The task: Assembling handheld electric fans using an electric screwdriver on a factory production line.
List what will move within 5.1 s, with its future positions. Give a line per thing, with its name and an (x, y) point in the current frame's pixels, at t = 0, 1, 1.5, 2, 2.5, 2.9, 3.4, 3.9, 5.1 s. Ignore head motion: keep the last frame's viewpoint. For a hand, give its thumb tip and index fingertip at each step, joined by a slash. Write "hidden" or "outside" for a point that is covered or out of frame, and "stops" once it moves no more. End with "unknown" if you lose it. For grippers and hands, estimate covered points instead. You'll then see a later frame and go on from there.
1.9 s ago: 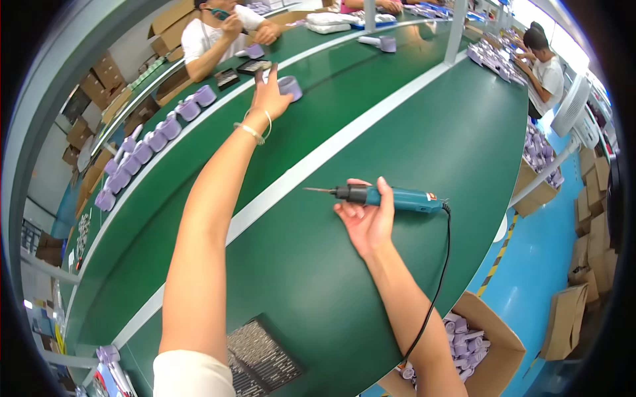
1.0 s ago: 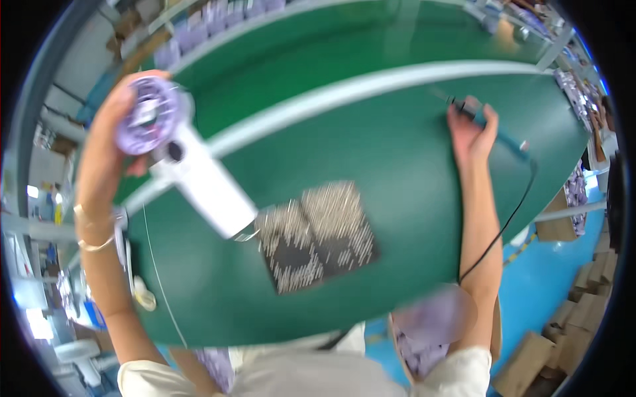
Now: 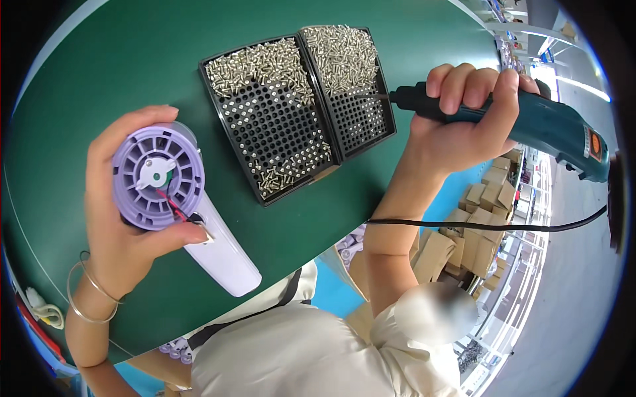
teal electric screwdriver: (507, 114) (494, 102) (499, 101) (528, 133) outside (57, 321) (51, 253) (167, 186) (395, 196)
lavender handheld fan: (187, 211) (186, 211) (190, 216) (193, 220) (196, 222) (193, 225) (198, 226) (195, 223) (189, 220)
left hand: (211, 239)/(150, 113) (211, 259)/(140, 111) (216, 257)/(149, 114) (219, 250)/(171, 116) (224, 233)/(178, 118) (222, 236)/(171, 123) (223, 232)/(174, 122) (217, 221)/(175, 119) (208, 224)/(167, 116)
right hand: (511, 75)/(524, 69) (501, 64)/(514, 59) (479, 73)/(502, 44) (538, 125)/(498, 93) unknown

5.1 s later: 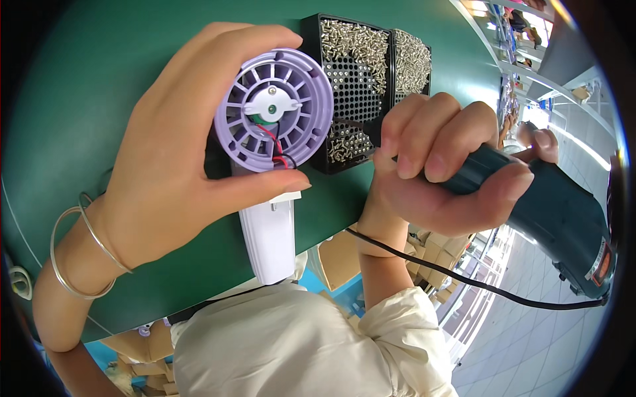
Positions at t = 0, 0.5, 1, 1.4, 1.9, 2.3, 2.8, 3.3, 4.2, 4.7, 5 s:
teal electric screwdriver: (502, 182) (533, 241) (520, 273) (485, 277) (411, 324) (534, 216) (499, 185) (505, 176) (497, 244) (573, 279) (541, 271)
lavender handheld fan: (268, 167) (279, 170) (275, 172) (279, 171) (278, 176) (286, 171) (276, 165) (284, 156) (266, 169) (267, 171) (263, 194)
left hand: (275, 177)/(294, 45) (292, 173)/(306, 47) (280, 172)/(308, 44) (285, 165)/(310, 46) (295, 147)/(304, 51) (297, 178)/(310, 57) (302, 181)/(307, 42) (313, 174)/(329, 39) (307, 185)/(318, 46) (285, 184)/(283, 51) (277, 191)/(276, 69)
right hand: (545, 216)/(573, 139) (565, 319)/(581, 264) unknown

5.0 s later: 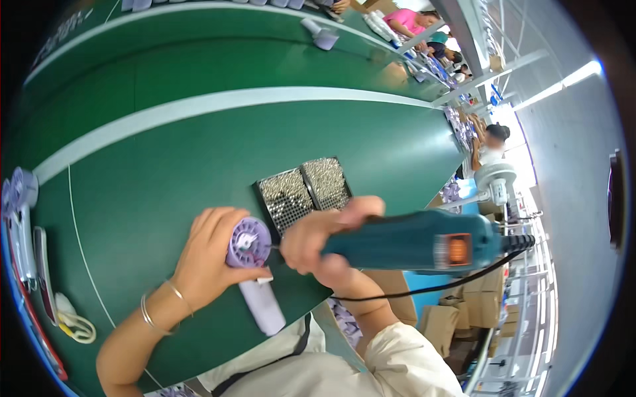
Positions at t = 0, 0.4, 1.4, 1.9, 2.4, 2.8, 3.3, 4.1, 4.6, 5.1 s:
teal electric screwdriver: (393, 243) (423, 207) (351, 208) (353, 213) (372, 248) (337, 340) (319, 342) (447, 233) (426, 201) (434, 205)
lavender handheld fan: (253, 273) (201, 270) (225, 257) (226, 259) (231, 263) (228, 266) (228, 266) (96, 230) (79, 212) (79, 212)
lavender handheld fan: (321, 35) (321, 35) (321, 35) (321, 35) (321, 35) (321, 35) (321, 35) (321, 35) (292, 13) (342, 35)
left hand: (263, 273)/(243, 215) (217, 218)/(198, 190) (230, 241)/(231, 199) (239, 243)/(230, 195) (243, 246)/(232, 194) (234, 247)/(227, 200) (242, 245)/(233, 200) (102, 215)/(101, 166) (260, 40)/(253, 1) outside
right hand: (333, 262)/(351, 217) (407, 192)/(411, 169) (356, 199)/(351, 169) (365, 202)/(354, 175) (411, 254)/(376, 226) (363, 379)/(366, 335) (316, 380)/(328, 341) (432, 230)/(435, 208) (410, 186)/(415, 181) (419, 192)/(424, 183)

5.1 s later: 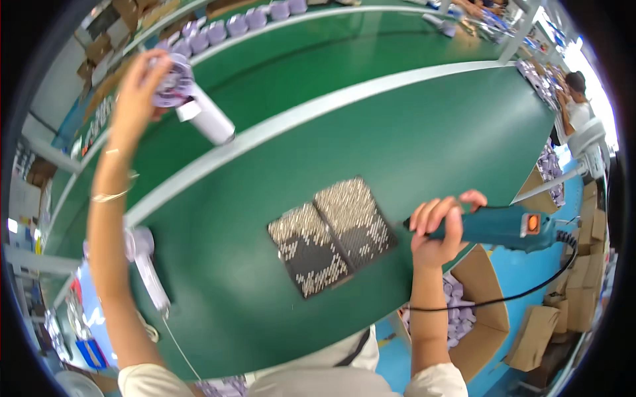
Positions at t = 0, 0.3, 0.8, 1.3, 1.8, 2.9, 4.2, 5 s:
teal electric screwdriver: (482, 225) (459, 231) (316, 240) (295, 240) (306, 241) (225, 336) (357, 299) (429, 226)
lavender handheld fan: (191, 99) (201, 314) (238, 309) (256, 308) (259, 307) (291, 307) (264, 306) (240, 304)
left hand: (174, 66)/(170, 61) (203, 262)/(211, 263) (253, 316)/(224, 258) (255, 319)/(228, 260) (256, 321)/(229, 259) (259, 310)/(229, 260) (259, 309)/(233, 261) (250, 318)/(220, 258)
right hand: (456, 209)/(466, 192) (446, 216)/(455, 179) (280, 229)/(300, 177) (285, 223)/(269, 204) (294, 221)/(279, 208) (175, 378)/(185, 352) (370, 311)/(327, 268) (404, 198)/(428, 182)

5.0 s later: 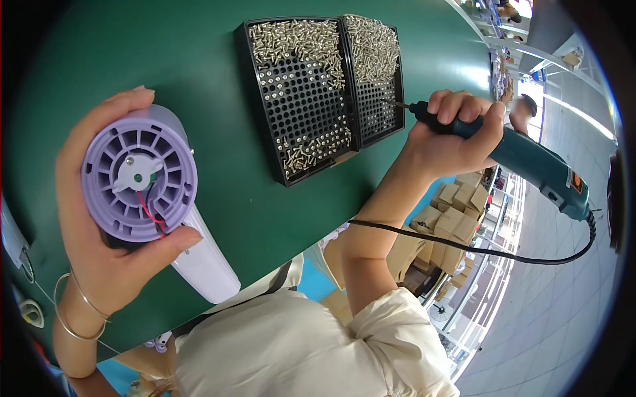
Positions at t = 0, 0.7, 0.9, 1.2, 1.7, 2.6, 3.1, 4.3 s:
teal electric screwdriver: (505, 147) (561, 233) (587, 278) (568, 352) (54, 112) (516, 147) (497, 126) outside
lavender handheld fan: (169, 213) (185, 214) (184, 214) (191, 219) (201, 212) (170, 209) (175, 210) (182, 212)
left hand: (198, 244)/(119, 97) (206, 213)/(148, 99) (210, 212)/(150, 96) (217, 215)/(157, 97) (223, 208)/(166, 98) (190, 212)/(137, 91) (184, 212)/(142, 93) (206, 205)/(154, 87)

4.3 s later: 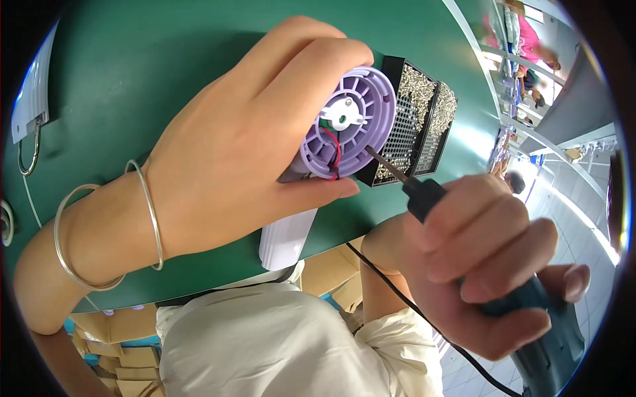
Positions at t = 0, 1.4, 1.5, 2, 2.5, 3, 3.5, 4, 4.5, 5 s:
teal electric screwdriver: (497, 283) (514, 232) (512, 236) (503, 228) (506, 233) (497, 290) (412, 352) (391, 359) (482, 292) (471, 253)
lavender handheld fan: (313, 174) (308, 152) (295, 148) (309, 147) (307, 147) (318, 161) (311, 155) (309, 148) (320, 109) outside
left hand: (319, 178)/(374, 65) (349, 112)/(387, 37) (331, 96)/(376, 39) (351, 109)/(394, 49) (358, 116)/(397, 44) (408, 134)/(457, 79) (383, 113)/(403, 54) (389, 103)/(404, 50) (346, 239)/(401, 181) (152, 50)/outside
right hand: (534, 351)/(587, 296) (511, 207)/(524, 191) (507, 211)/(520, 197) (508, 210)/(520, 193) (510, 213)/(505, 193) (514, 313)/(510, 287) outside/(477, 370) (380, 392)/(438, 372) (489, 308)/(517, 291) (475, 229)/(493, 225)

